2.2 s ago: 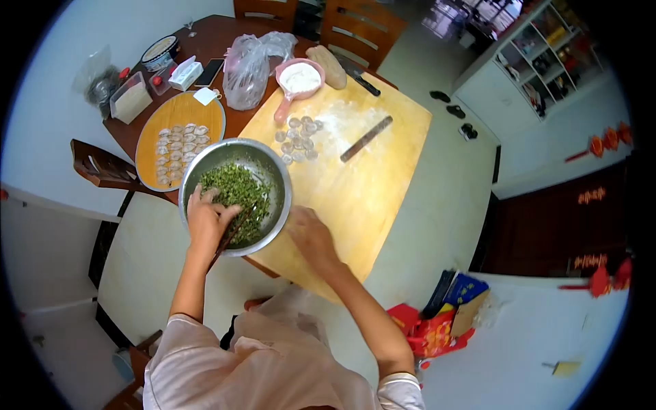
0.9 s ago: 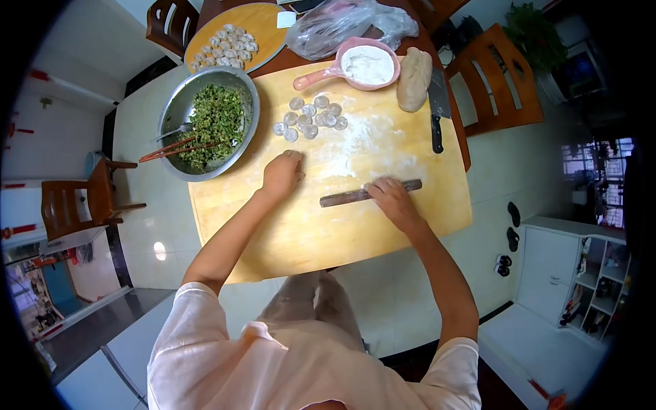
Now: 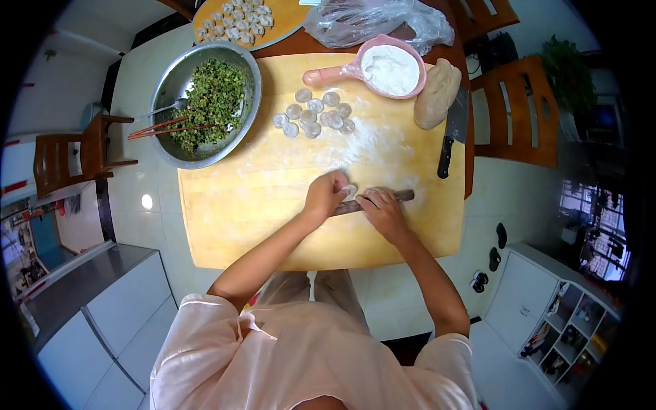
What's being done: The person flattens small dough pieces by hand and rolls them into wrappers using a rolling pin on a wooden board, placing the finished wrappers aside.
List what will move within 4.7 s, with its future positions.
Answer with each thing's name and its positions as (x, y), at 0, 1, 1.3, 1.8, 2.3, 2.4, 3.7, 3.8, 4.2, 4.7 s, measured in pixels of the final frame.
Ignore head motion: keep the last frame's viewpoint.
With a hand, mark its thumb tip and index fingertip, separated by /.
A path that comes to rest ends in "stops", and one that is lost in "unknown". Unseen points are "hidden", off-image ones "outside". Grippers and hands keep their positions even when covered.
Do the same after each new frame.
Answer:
dark wooden rolling pin: (369, 203) (361, 208) (355, 198) (356, 209) (355, 215) (355, 209) (351, 216) (349, 204) (351, 214) (349, 211)
small round dough piece: (348, 192) (339, 190) (341, 189) (337, 193) (336, 190) (337, 194) (329, 193) stops
left hand: (344, 192)/(342, 188) (332, 189)/(329, 184) (336, 183)/(335, 181) (330, 188)/(330, 186) (329, 186)/(327, 184) (330, 193)/(328, 191) (323, 191)/(319, 187) stops
right hand: (365, 212)/(360, 197) (355, 199)/(359, 174) (350, 178)/(354, 155) (351, 199)/(357, 175) (353, 208)/(358, 184) (350, 197)/(355, 173) (351, 207)/(354, 183) (347, 188)/(351, 162) (350, 207)/(354, 182) (350, 202)/(352, 177)

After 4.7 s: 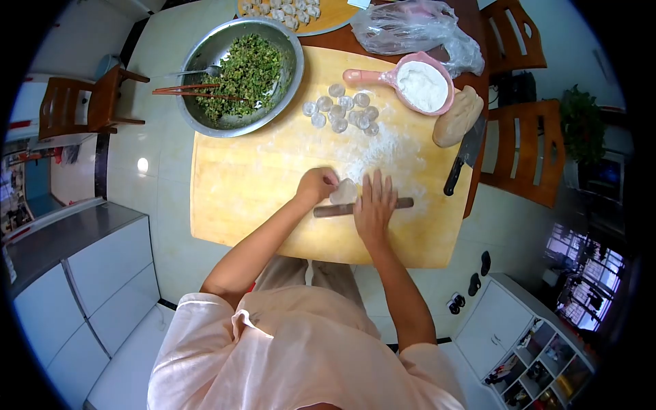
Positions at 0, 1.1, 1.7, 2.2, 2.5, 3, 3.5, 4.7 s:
dark wooden rolling pin: (364, 207) (364, 181) (363, 198) (362, 207) (365, 189) (380, 192) (381, 205) (374, 195)
small round dough piece: (343, 191) (344, 178) (342, 184) (337, 187) (342, 185) (269, 162) stops
small round dough piece: (339, 125) (339, 125) (339, 125) (339, 125) (339, 125) (343, 118) (360, 186) (355, 182)
left hand: (336, 187)/(335, 182) (335, 177)/(337, 178) (330, 176)/(332, 172) (330, 176)/(331, 172) (333, 181)/(334, 176) (346, 123)/(344, 121) (358, 188)/(359, 184) (347, 175)/(347, 173)
right hand: (361, 200)/(369, 176) (356, 157)/(366, 133) (354, 180)/(365, 156) (357, 197)/(365, 174) (353, 165)/(363, 145) (381, 201)/(382, 189) (379, 213)/(377, 200) (367, 176)/(377, 156)

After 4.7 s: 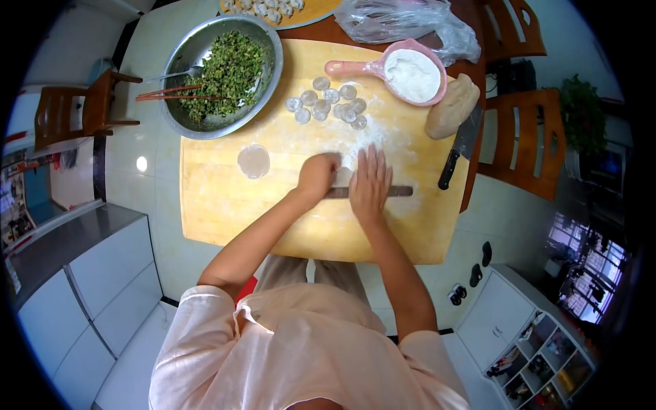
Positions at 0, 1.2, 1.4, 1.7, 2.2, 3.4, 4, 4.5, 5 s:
dark wooden rolling pin: (363, 192) (359, 195) (359, 194) (356, 202) (356, 204) (358, 177) (357, 190) (357, 198) (355, 205)
small round dough piece: (343, 177) (344, 180) (343, 180) (340, 179) (338, 178) (338, 173) (337, 176) (336, 178) (316, 181)
left hand: (334, 172)/(335, 169) (337, 171)/(335, 169) (333, 181)/(333, 177) (333, 169)/(331, 169) (330, 173)/(330, 170) (328, 169)/(325, 170) (328, 166)/(328, 164) (329, 169)/(328, 166) (311, 177)/(312, 174)
right hand: (356, 172)/(365, 151) (351, 180)/(362, 157) (350, 178)/(360, 155) (349, 192)/(360, 170) (349, 197)/(359, 173) (349, 155)/(360, 134) (347, 173)/(360, 150) (347, 189)/(358, 165) (347, 210)/(353, 188)

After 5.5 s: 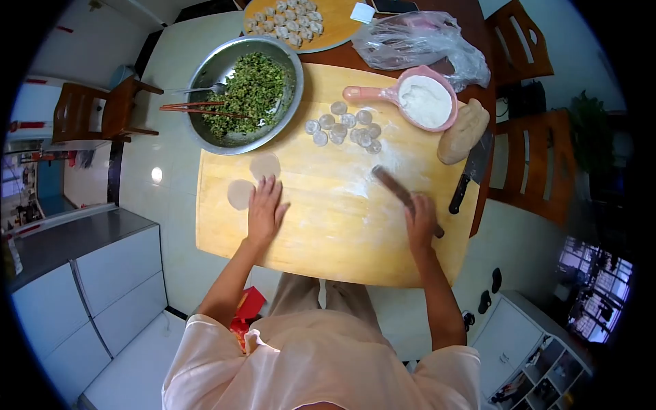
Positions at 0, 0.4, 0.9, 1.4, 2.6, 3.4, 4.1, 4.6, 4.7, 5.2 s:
dark wooden rolling pin: (408, 201) (413, 194) (379, 220) (375, 209) (369, 211) (367, 227) (368, 202) (368, 203) (364, 223) (364, 226)
small round dough piece: (320, 138) (323, 134) (359, 193) (357, 205) (354, 205) (347, 205) (354, 197) (354, 198) (349, 201) (345, 206)
left hand: (286, 206)/(282, 185) (326, 144)/(330, 137) (355, 189)/(356, 187) (352, 200)/(352, 198) (349, 205)/(346, 202) (339, 202)/(339, 200) (344, 196)/(344, 191) (343, 191)/(344, 188) (340, 191)/(340, 189) (338, 195)/(335, 194)
right hand: (406, 209)/(412, 195) (409, 199)/(416, 184) (380, 225)/(374, 214) (367, 188)/(373, 166) (364, 189)/(373, 166) (363, 220)/(369, 198) (362, 170)/(373, 149) (360, 170)/(373, 147) (361, 211)/(370, 188) (361, 220)/(369, 198)

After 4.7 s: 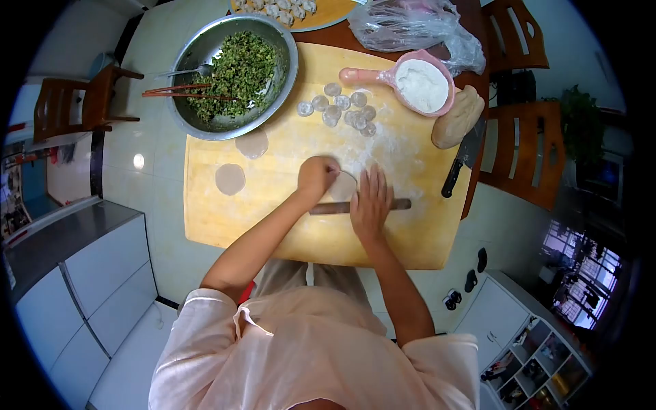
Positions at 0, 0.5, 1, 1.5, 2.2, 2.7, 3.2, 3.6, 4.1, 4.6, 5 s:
dark wooden rolling pin: (360, 207) (360, 211) (360, 210) (360, 210) (370, 206) (377, 195) (376, 191) (373, 186) (370, 195) (367, 199) (366, 199)
small round dough piece: (342, 184) (338, 189) (335, 186) (333, 184) (256, 168) stops
small round dough piece: (305, 109) (305, 109) (305, 109) (305, 109) (309, 108) (352, 168) (353, 179) (354, 179) (352, 179) stops
left hand: (334, 175)/(334, 173) (333, 179)/(329, 178) (326, 180)/(326, 181) (323, 182)/(324, 178) (306, 117)/(306, 104) (347, 165)/(350, 164) (349, 174)/(350, 173) (351, 172)/(351, 170) (347, 171)/(348, 167) (342, 175)/(342, 173) (341, 170)/(341, 168)
right hand: (356, 195)/(366, 172) (356, 204)/(364, 182) (357, 202)/(364, 180) (354, 200)/(364, 178) (370, 212)/(369, 199) (375, 199)/(373, 188) (367, 177)/(375, 153) (366, 170)/(375, 147) (363, 185)/(372, 163) (360, 191)/(370, 168) (359, 194)/(368, 172)

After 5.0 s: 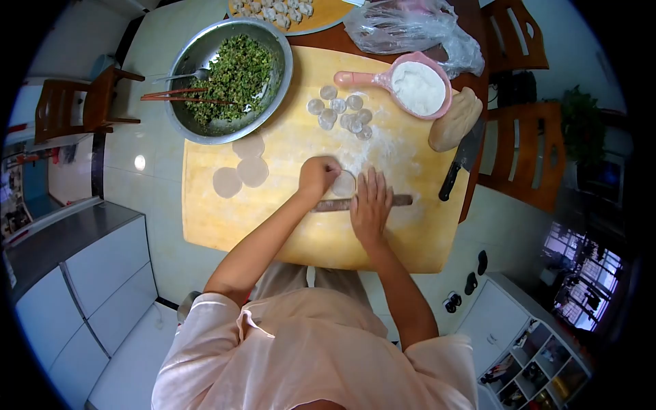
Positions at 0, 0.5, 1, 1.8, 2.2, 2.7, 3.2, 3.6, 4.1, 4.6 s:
dark wooden rolling pin: (362, 203) (361, 203) (359, 204) (360, 187) (359, 175) (359, 179) (358, 181) (358, 176) (356, 181) (359, 205)
small round dough piece: (343, 183) (342, 183) (339, 182) (340, 176) (341, 171) (339, 171) (339, 172) (341, 172) (338, 173) (233, 204)
left hand: (337, 173)/(337, 172) (334, 174)/(334, 174) (331, 179)/(329, 176) (333, 165)/(331, 167) (330, 168)/(329, 167) (329, 164)/(327, 166) (331, 164)/(327, 168) (332, 169)/(331, 169) (332, 174)/(332, 168) (239, 198)/(230, 181)
right hand: (355, 198)/(363, 176) (356, 193)/(363, 170) (353, 199)/(361, 176) (349, 166)/(362, 143) (348, 145)/(362, 122) (347, 151)/(359, 127) (347, 156)/(358, 131) (347, 150)/(355, 126) (343, 153)/(354, 130) (359, 212)/(357, 197)

